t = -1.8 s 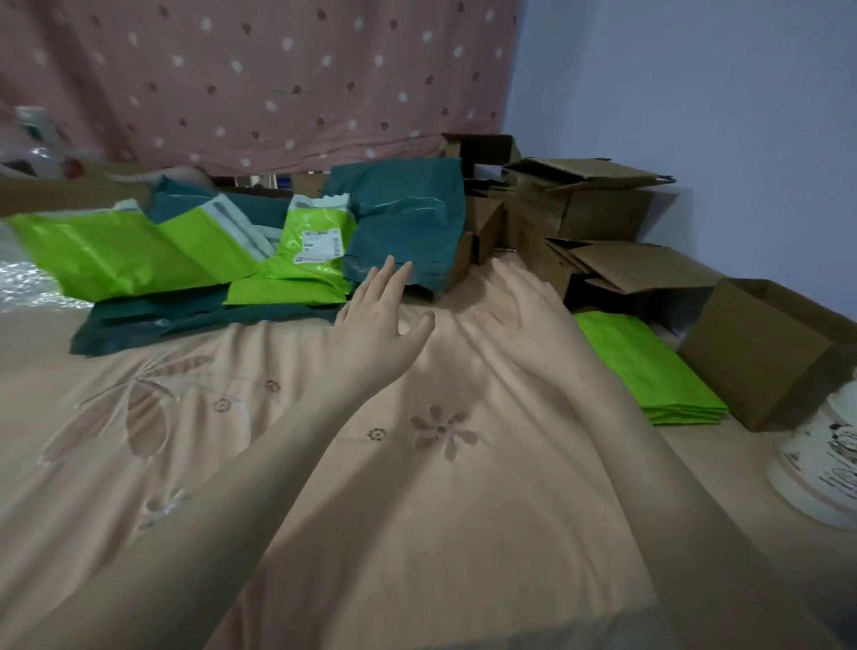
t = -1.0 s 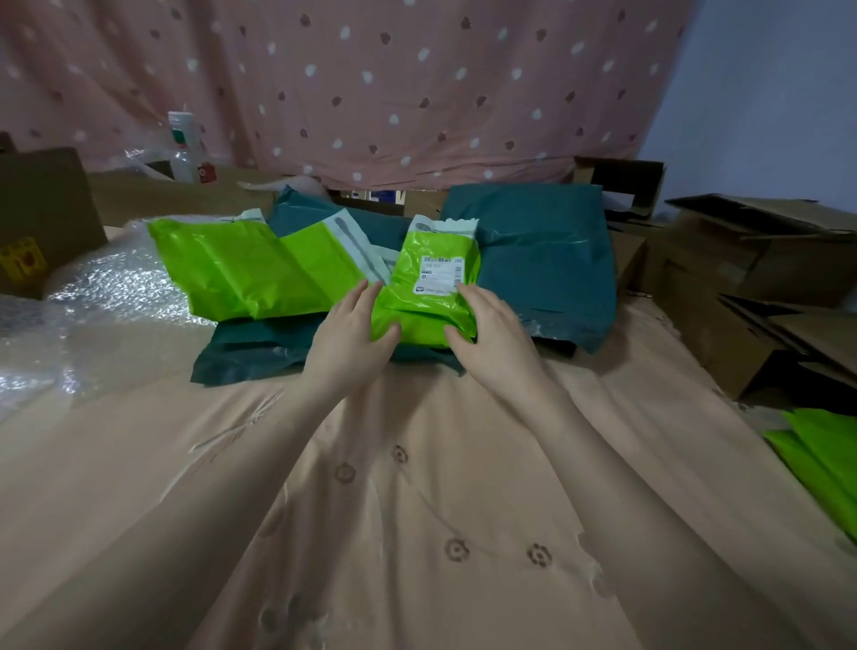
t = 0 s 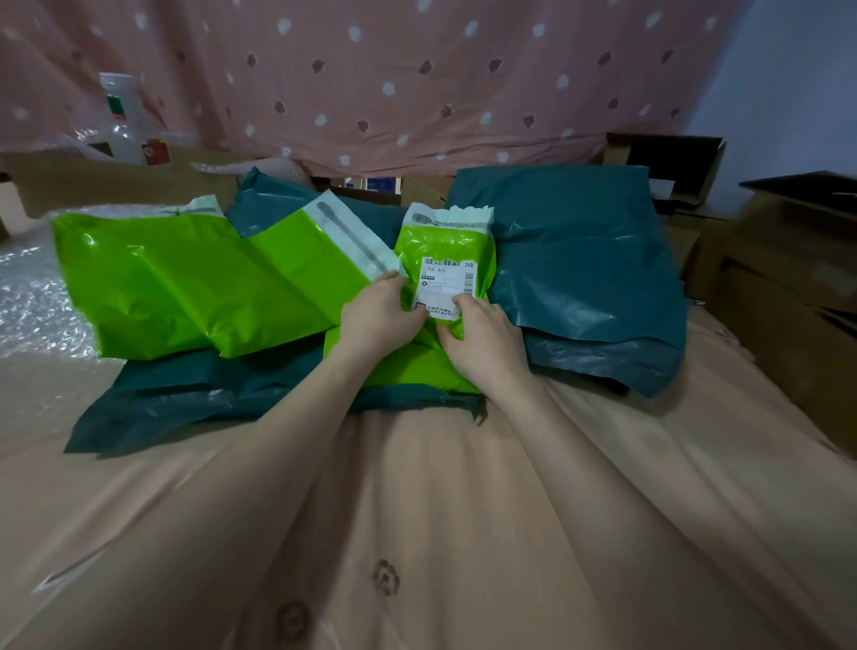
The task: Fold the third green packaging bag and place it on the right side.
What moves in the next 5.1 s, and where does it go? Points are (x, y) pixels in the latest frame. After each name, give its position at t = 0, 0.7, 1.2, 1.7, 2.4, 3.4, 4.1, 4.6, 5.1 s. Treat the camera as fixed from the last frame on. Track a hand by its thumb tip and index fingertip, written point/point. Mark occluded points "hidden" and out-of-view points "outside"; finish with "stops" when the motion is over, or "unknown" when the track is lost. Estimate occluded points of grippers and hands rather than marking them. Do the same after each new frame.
green mailer bag with white shipping label: (445, 275) (456, 294) (473, 318) (744, 403) outside outside (808, 536) (710, 603) outside
left hand: (424, 303)/(401, 270) (439, 326)/(402, 311) (429, 330)/(406, 307) (563, 383)/(544, 426) outside outside outside outside outside
right hand: (439, 323)/(453, 302) (467, 369)/(450, 324) (520, 380)/(601, 300) (831, 482)/(817, 468) outside outside outside outside outside

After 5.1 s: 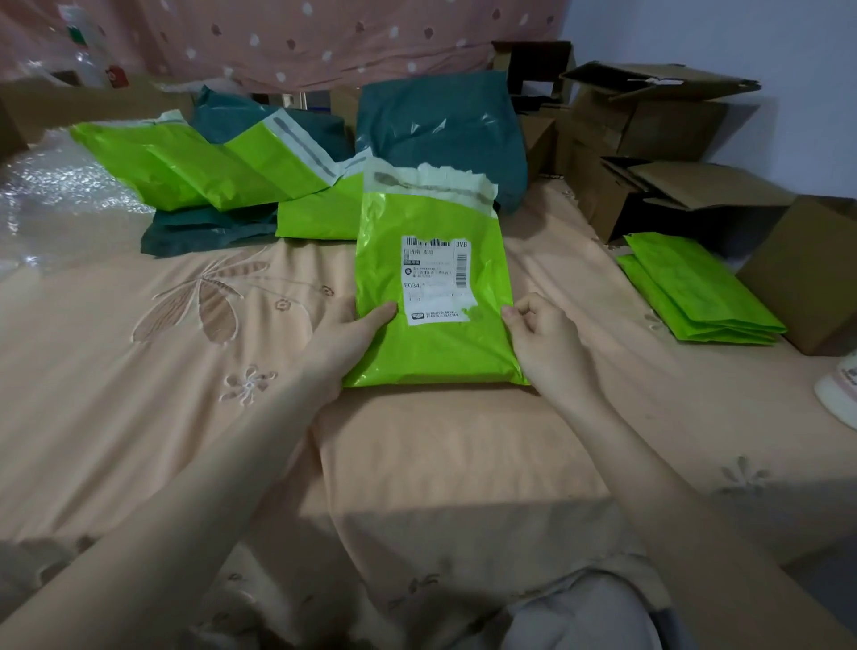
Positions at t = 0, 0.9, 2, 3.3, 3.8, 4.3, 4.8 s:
green mailer bag with white shipping label: (434, 277) (439, 324) (439, 326) (441, 283) (441, 314) (441, 319) (442, 324)
left hand: (395, 302)/(395, 287) (438, 327)/(425, 295) (425, 271)/(383, 235) (387, 254)/(391, 245) (371, 258)/(384, 280) (381, 291)/(394, 277) (380, 300)/(390, 280)
right hand: (501, 303)/(507, 324) (434, 323)/(444, 300) (460, 266)/(497, 238) (497, 260)/(498, 264) (522, 257)/(504, 281) (515, 250)/(501, 282) (499, 313)/(513, 281)

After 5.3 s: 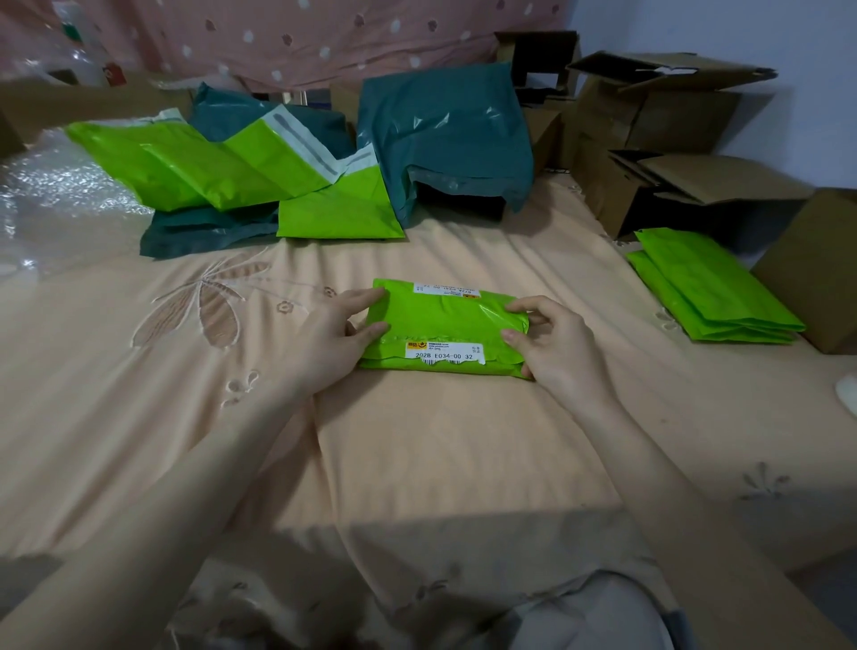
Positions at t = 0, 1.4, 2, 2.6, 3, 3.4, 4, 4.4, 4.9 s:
green mailer bag with white shipping label: (446, 327) (446, 335) (449, 335) (459, 328) (457, 326) (447, 326) (445, 324) (457, 305) (499, 253)
left hand: (385, 318)/(386, 283) (447, 317)/(449, 289) (434, 310)/(406, 272) (392, 395)/(394, 362) (415, 388)/(413, 353) (422, 390)/(412, 352) (407, 343)/(371, 340) (433, 324)/(404, 282) (496, 255)/(503, 261)
right hand: (497, 329)/(499, 313) (440, 305)/(439, 292) (463, 316)/(485, 282) (399, 383)/(407, 360) (444, 380)/(458, 354) (475, 387)/(494, 353) (507, 337)/(518, 357) (491, 315)/(512, 311) (548, 286)/(582, 258)

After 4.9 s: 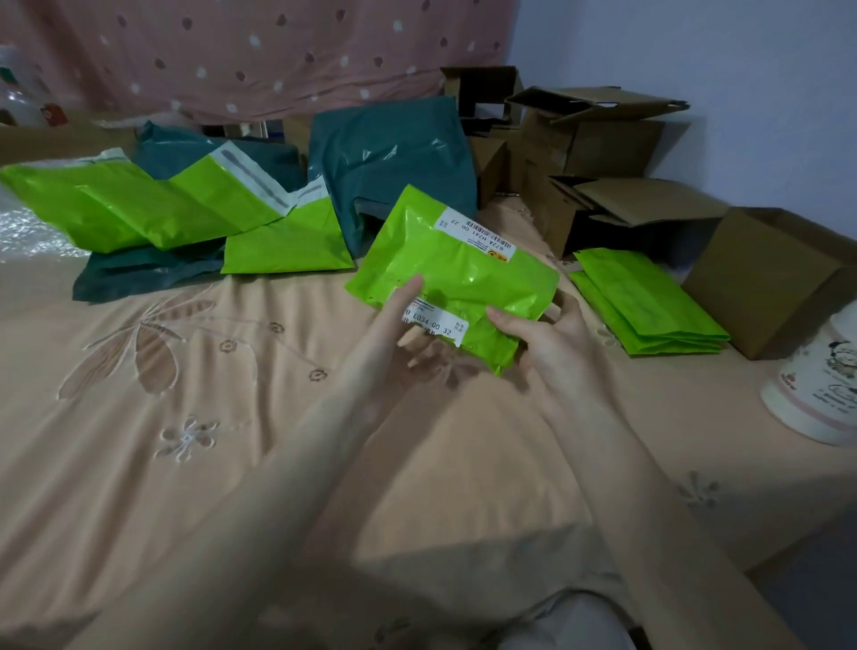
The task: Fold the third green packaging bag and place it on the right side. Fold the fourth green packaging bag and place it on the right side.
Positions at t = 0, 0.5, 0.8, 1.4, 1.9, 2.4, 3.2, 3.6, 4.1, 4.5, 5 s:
green mailer bag with white shipping label: (455, 276) (553, 292) (620, 289) (613, 303) (614, 301) (657, 283) stops
plain green mailer bag: (289, 239) (289, 239) (289, 239) (289, 239) (289, 239) (289, 239) (289, 239) (287, 233) (278, 251) (281, 270) (288, 271)
left hand: (429, 287)/(436, 292) (543, 285)/(516, 274) (621, 267)/(616, 259) (632, 272)/(611, 246) (626, 269)/(603, 242) (508, 230)/(491, 184) (257, 285)/(254, 235) (273, 271)/(282, 244) (266, 295)/(266, 273) (286, 300)/(288, 244) (328, 308)/(329, 270)
right hand: (482, 314)/(515, 284) (626, 277)/(622, 286) (710, 288)/(699, 274) (660, 266)/(656, 242) (634, 265)/(640, 236) (531, 231)/(537, 191) (324, 280)/(312, 238) (312, 262)/(302, 247) (325, 270)/(308, 244) (355, 282)/(375, 269) (339, 258)/(341, 264)

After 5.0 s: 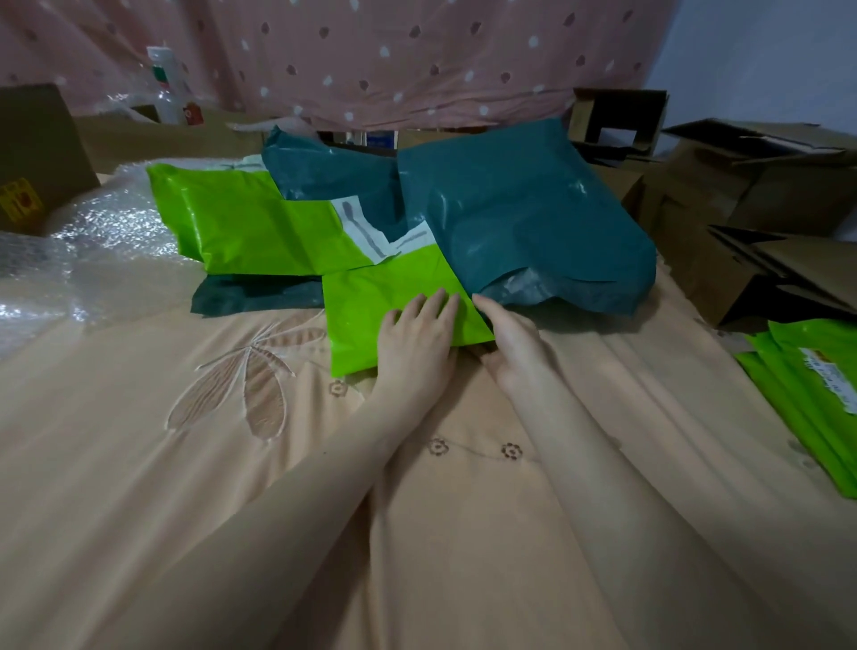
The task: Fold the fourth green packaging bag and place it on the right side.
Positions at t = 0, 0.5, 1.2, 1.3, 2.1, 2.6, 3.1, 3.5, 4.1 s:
plain green mailer bag: (399, 302) (379, 303) (441, 366) (450, 385) (511, 449) (514, 491) (510, 484) (519, 490) (508, 482)
left hand: (442, 354)/(449, 310) (400, 345)/(419, 296) (488, 445)/(498, 367) (523, 468)/(514, 392) (447, 431)/(420, 384) (527, 490)/(524, 431) (528, 527)/(506, 447) (518, 450)/(483, 378) (524, 424)/(490, 370)
right hand: (464, 300)/(463, 305) (497, 309)/(502, 305) (515, 318)/(485, 343) (503, 355)/(495, 359) (575, 487)/(605, 414) (544, 508)/(533, 438) (523, 521)/(526, 448) (570, 458)/(574, 395) (527, 436)/(548, 382)

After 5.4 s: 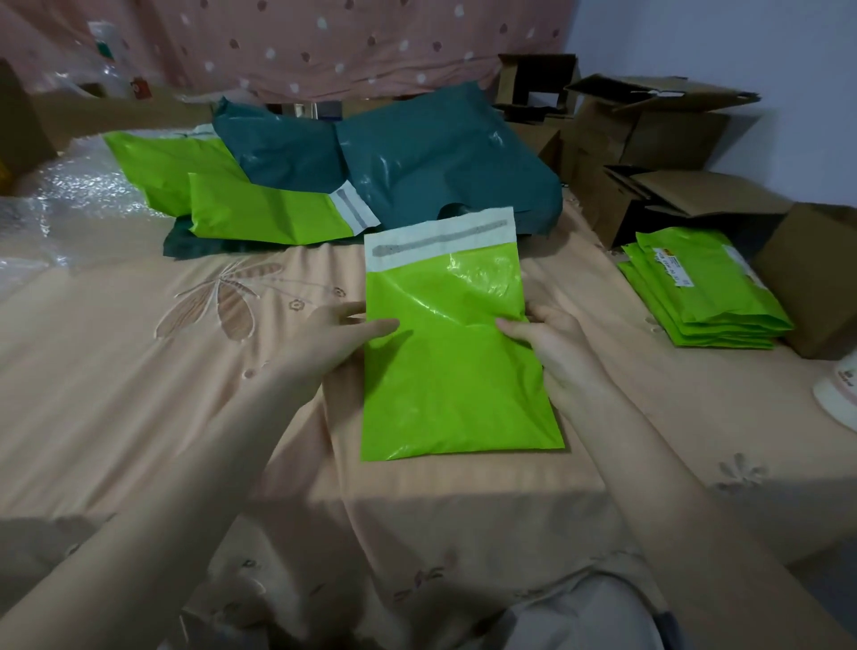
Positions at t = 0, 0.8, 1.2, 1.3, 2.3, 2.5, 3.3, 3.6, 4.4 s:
left hand: (408, 328)/(391, 311) (395, 298)/(394, 292) unknown
right hand: (492, 329)/(489, 314) (485, 307)/(486, 283) (499, 283)/(488, 278) (514, 295)/(510, 279) (495, 329)/(511, 314) (495, 329)/(511, 313) (496, 342)/(510, 318) (501, 334)/(503, 321) (404, 383)/(412, 368)

